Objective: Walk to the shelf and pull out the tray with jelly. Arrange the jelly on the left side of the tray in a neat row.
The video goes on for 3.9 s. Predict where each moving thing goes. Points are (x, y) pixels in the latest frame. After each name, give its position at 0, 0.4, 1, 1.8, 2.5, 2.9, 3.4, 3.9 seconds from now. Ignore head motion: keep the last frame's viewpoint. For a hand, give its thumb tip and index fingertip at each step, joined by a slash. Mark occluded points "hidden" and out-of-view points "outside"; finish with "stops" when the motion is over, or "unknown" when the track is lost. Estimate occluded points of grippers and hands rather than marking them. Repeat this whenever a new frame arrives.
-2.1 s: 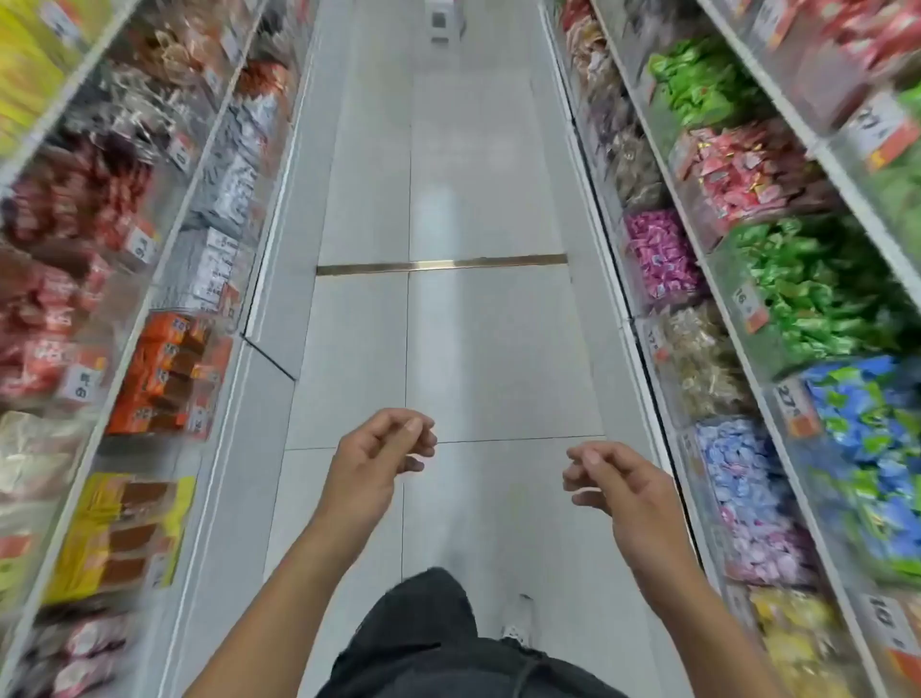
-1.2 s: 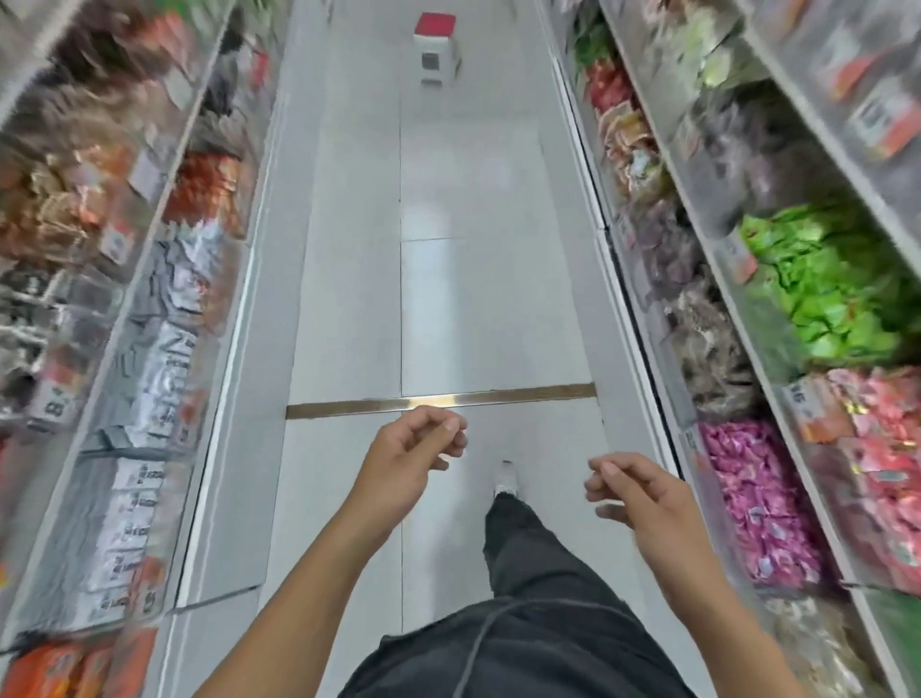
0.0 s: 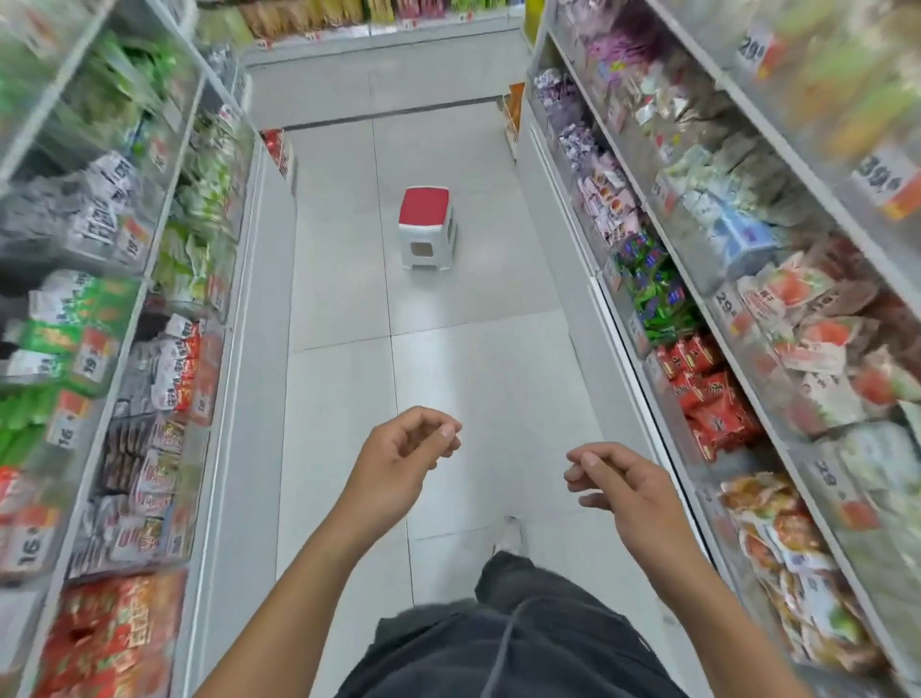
left hand: (448, 429)/(461, 434) (372, 204)/(383, 205) (464, 25)/(472, 30) outside (532, 51)/(535, 53) (532, 82)/(536, 86) (530, 86)/(529, 81) (508, 91)/(507, 84)
right hand: (585, 461)/(570, 463) (471, 200)/(462, 203) (520, 72)/(513, 70) outside (531, 66)/(539, 70) (541, 107)/(541, 106) (538, 114)/(536, 106) (512, 101)/(515, 107)

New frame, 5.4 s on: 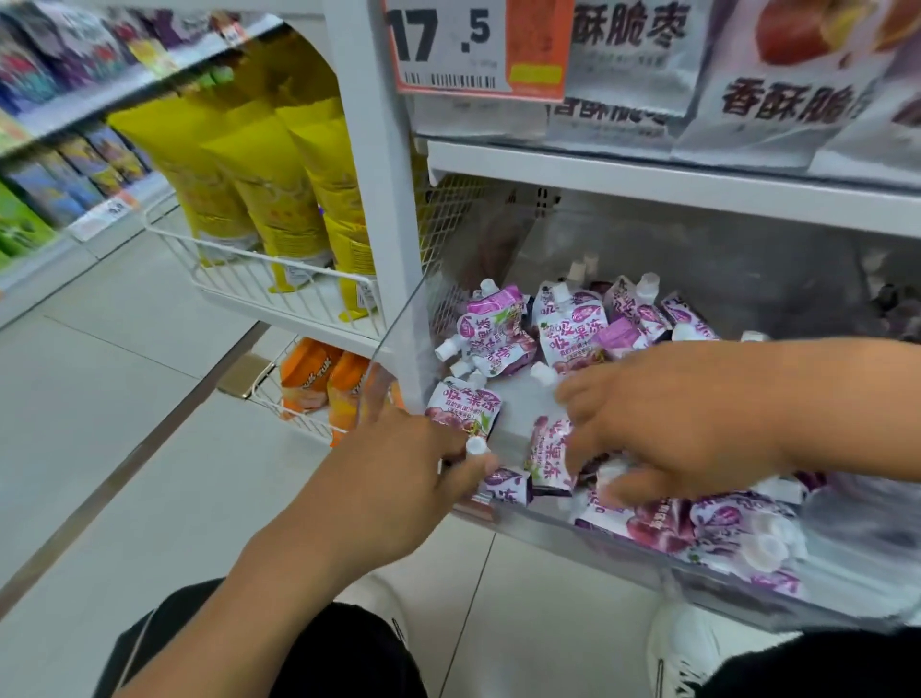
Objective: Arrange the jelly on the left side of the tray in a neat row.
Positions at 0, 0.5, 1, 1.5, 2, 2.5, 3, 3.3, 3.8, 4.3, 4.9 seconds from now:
purple jelly pouch: (498, 482) (446, 465) (442, 469) stops
purple jelly pouch: (463, 407) (454, 425) (475, 435) (468, 434) (493, 418) (449, 443) (450, 446) (460, 452) stops
purple jelly pouch: (551, 453) (551, 453) (551, 453) (551, 453) (519, 471) (558, 404) (461, 420) (462, 419) (460, 426) stops
purple jelly pouch: (491, 322) (491, 322) (491, 322) (491, 322) (491, 322) (491, 322) (491, 322) (491, 322) (489, 351) (493, 369) (486, 375)
left hand: (505, 450)/(446, 490) (445, 434)/(414, 445) (449, 444)/(436, 436) (446, 414)/(449, 383) (472, 407)/(473, 410) (405, 403)/(416, 411) (363, 442)/(412, 415) (477, 399)/(458, 387) (431, 390)/(456, 374) (422, 406)/(452, 392) (427, 406)/(452, 393)
right hand: (592, 504)/(556, 471) (476, 434)/(444, 400) (507, 429)/(504, 415) (517, 443)/(480, 404) (523, 495)/(517, 438) (575, 369)/(606, 379) (461, 413)/(474, 411) (477, 415)/(488, 404) (517, 381)/(513, 341) (528, 427)/(528, 410) (500, 420)/(474, 357)

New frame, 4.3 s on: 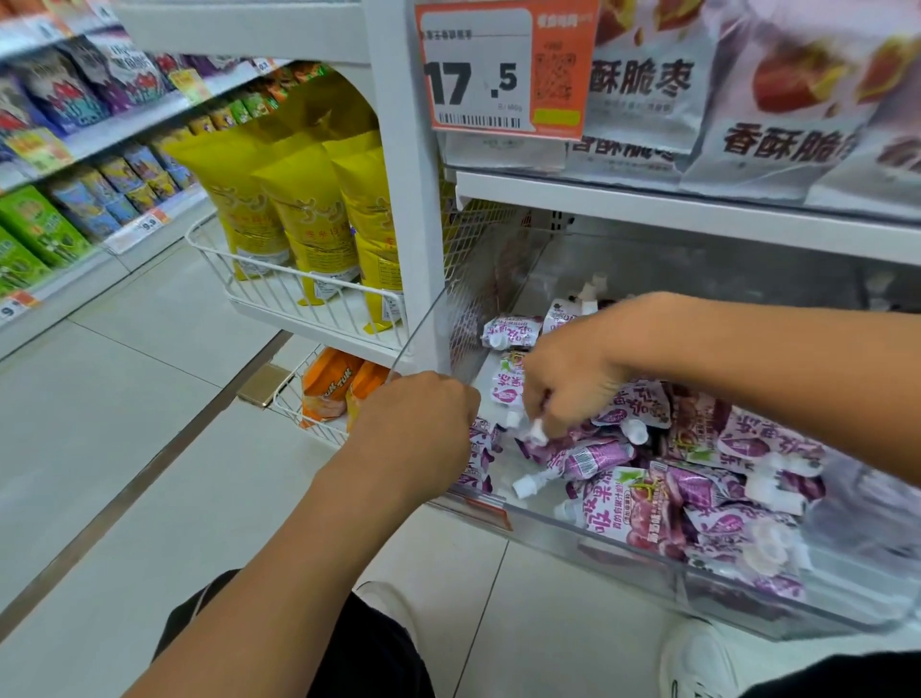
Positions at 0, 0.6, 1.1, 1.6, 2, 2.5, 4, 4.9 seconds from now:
purple jelly pouch: (511, 380) (502, 387) (535, 381) (484, 400) (489, 416) (495, 411) (493, 412) hidden
purple jelly pouch: hidden hidden (533, 416) (533, 416) (522, 424) (526, 366) (503, 386) (505, 399)
purple jelly pouch: hidden hidden hidden hidden hidden hidden (535, 334) (513, 374)
left hand: (444, 413)/(472, 401) (449, 413)/(472, 402) (456, 410)/(468, 389) (469, 398)/(455, 366) (478, 386)/(480, 361) (454, 396)/(471, 386) (464, 373)/(476, 356) (478, 349)/(485, 347)
right hand: (543, 436)/(543, 420) (516, 429)/(491, 369) (556, 383)/(520, 374) (466, 389)/(489, 387) (533, 435)/(514, 398) (544, 345)/(552, 370) (534, 306)/(544, 314) (539, 412)/(544, 405)

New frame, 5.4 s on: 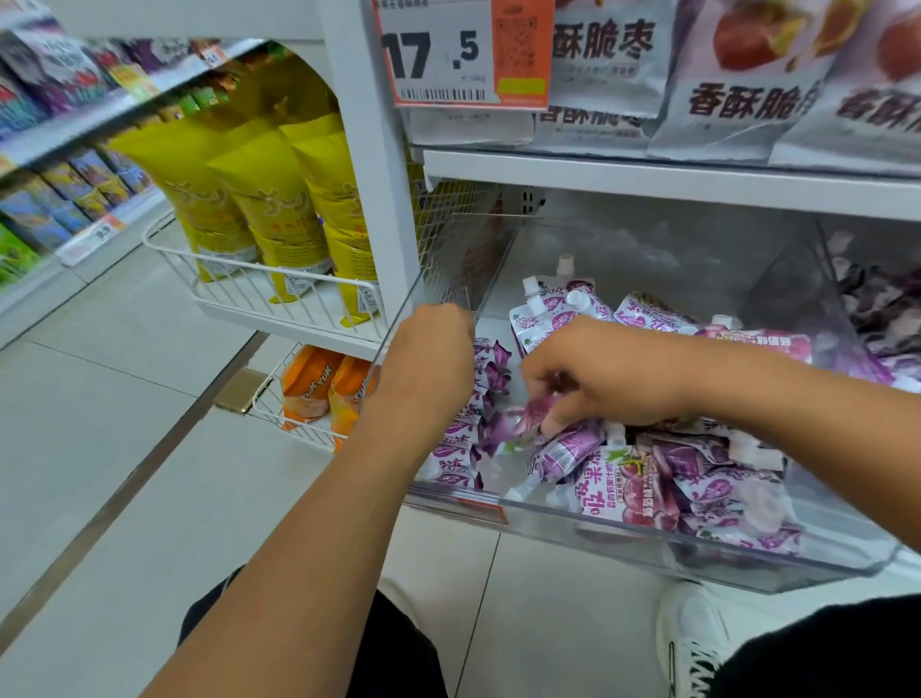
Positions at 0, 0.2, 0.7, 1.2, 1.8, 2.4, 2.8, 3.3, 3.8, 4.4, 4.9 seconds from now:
pink grape jelly pouch: (520, 423) (557, 354) (491, 298) (506, 308) (491, 338) (498, 338) (498, 337) (502, 338) (502, 327) (517, 349) (509, 348)
purple jelly pouch: hidden hidden (557, 346) (557, 346) (557, 346) (557, 346) (557, 346) (557, 346) (557, 339) (542, 285) (501, 319)
left hand: (446, 344)/(466, 342) (446, 345)/(466, 339) (452, 345)/(449, 319) (455, 342)/(461, 338) (456, 343)/(449, 328) (448, 341)/(447, 328) (446, 342)/(442, 326) (482, 312)/(456, 309) (506, 335)/(486, 304) (475, 334)/(490, 307) (487, 356)/(451, 343)
right hand: (537, 426)/(554, 404) (557, 336)/(597, 332) (502, 269)/(502, 269) (513, 303)/(515, 288) (507, 325)/(464, 316) (477, 326)/(463, 323) (492, 339)/(469, 320) (519, 333)/(491, 303) (564, 325)/(585, 316) (599, 259)/(569, 241) (533, 378)/(500, 301)

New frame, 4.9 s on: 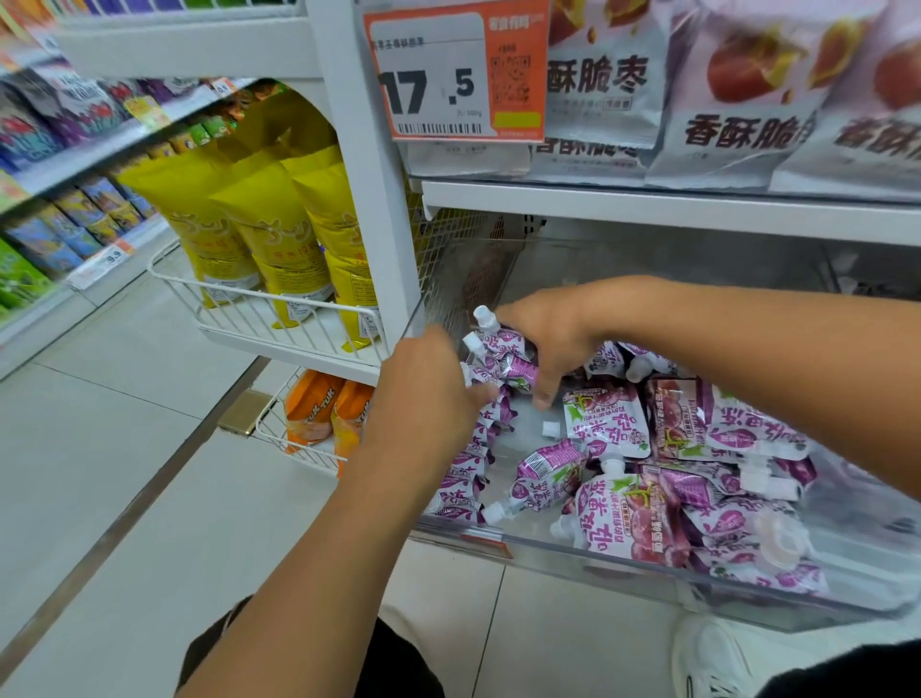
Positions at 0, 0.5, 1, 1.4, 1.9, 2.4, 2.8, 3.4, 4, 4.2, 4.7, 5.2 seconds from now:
pink grape jelly pouch: (511, 373) (483, 360) stops
purple jelly pouch: (502, 345) (482, 344) (486, 354) (484, 345) (498, 349) hidden hidden hidden (500, 345) (500, 349) (497, 346) (483, 341)
purple jelly pouch: hidden hidden hidden hidden hidden (493, 327) (493, 327) (502, 310) (511, 291) (483, 311) (493, 321) (494, 322)
purple jelly pouch: hidden hidden hidden hidden hidden (550, 348) (536, 380) (530, 383) (557, 362) (557, 362) (557, 362) (554, 384)
left hand: (489, 381)/(452, 369) (463, 378)/(447, 362) (461, 373)/(454, 355) (487, 355)/(453, 349) (519, 346)/(480, 351) (473, 344)/(468, 325) (476, 344)/(471, 326) (483, 344)/(468, 303) (476, 346)/(474, 331) (473, 344)/(472, 320) (463, 343)/(467, 327) (484, 377)/(463, 351)
right hand: (537, 403)/(502, 324) (497, 387)/(470, 317) (504, 375)/(476, 322) (493, 365)/(470, 325) (489, 333)/(494, 340) (562, 321)/(549, 313) (539, 356)/(539, 335) (517, 365)/(498, 333) (528, 270)/(543, 275) (493, 299)/(491, 299) (500, 317)/(511, 310) (513, 369)/(526, 376)

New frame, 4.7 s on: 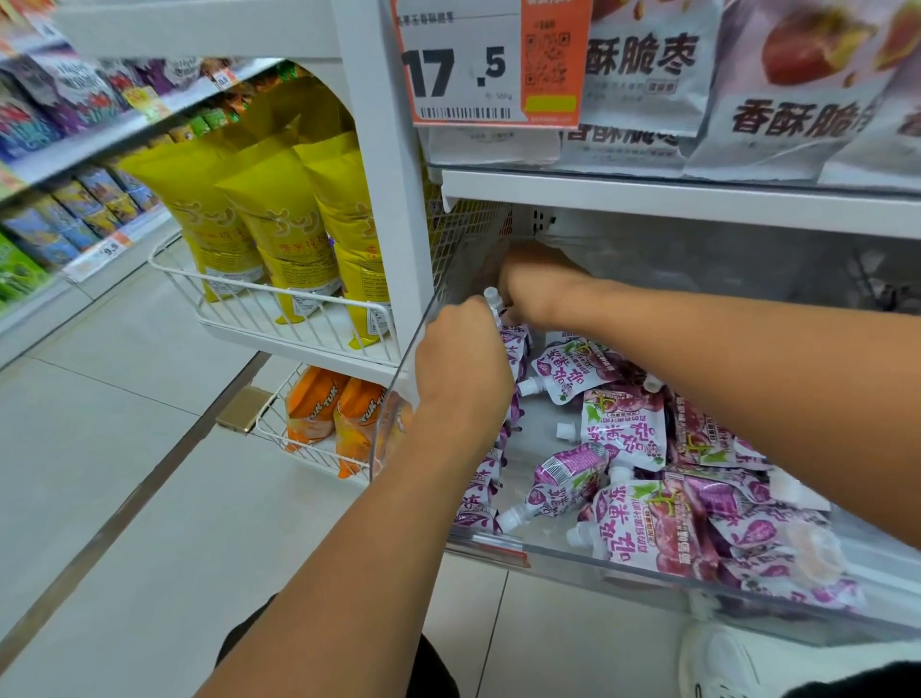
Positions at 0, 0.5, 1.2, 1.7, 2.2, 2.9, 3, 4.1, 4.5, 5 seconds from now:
purple jelly pouch: (568, 481) (568, 481) (568, 481) (549, 433) (527, 525) (542, 526) (551, 532) (552, 534) stops
pink grape jelly pouch: (645, 527) (645, 527) (645, 527) (645, 527) (645, 527) (645, 527) (641, 530) (614, 437) (564, 507) (554, 504)
purple jelly pouch: hidden hidden hidden hidden hidden hidden hidden (654, 530) (654, 530) (632, 528)
left hand: (477, 342)/(482, 326) (499, 377)/(478, 350) (477, 428)/(468, 353) (456, 463)/(467, 454) (457, 491)/(452, 466) (524, 464)/(497, 452) (584, 506)/(557, 478) (547, 528)/(549, 513) (582, 484)/(559, 458) (558, 476)/(550, 477)
right hand: (513, 316)/(526, 309) (528, 369)/(541, 377) (503, 345)/(505, 395) (538, 437)/(548, 418) (536, 516)/(527, 514) (609, 516)/(566, 476) (617, 547)/(568, 497) (595, 393)/(639, 410) (564, 490)/(583, 500) (650, 519)/(579, 490)

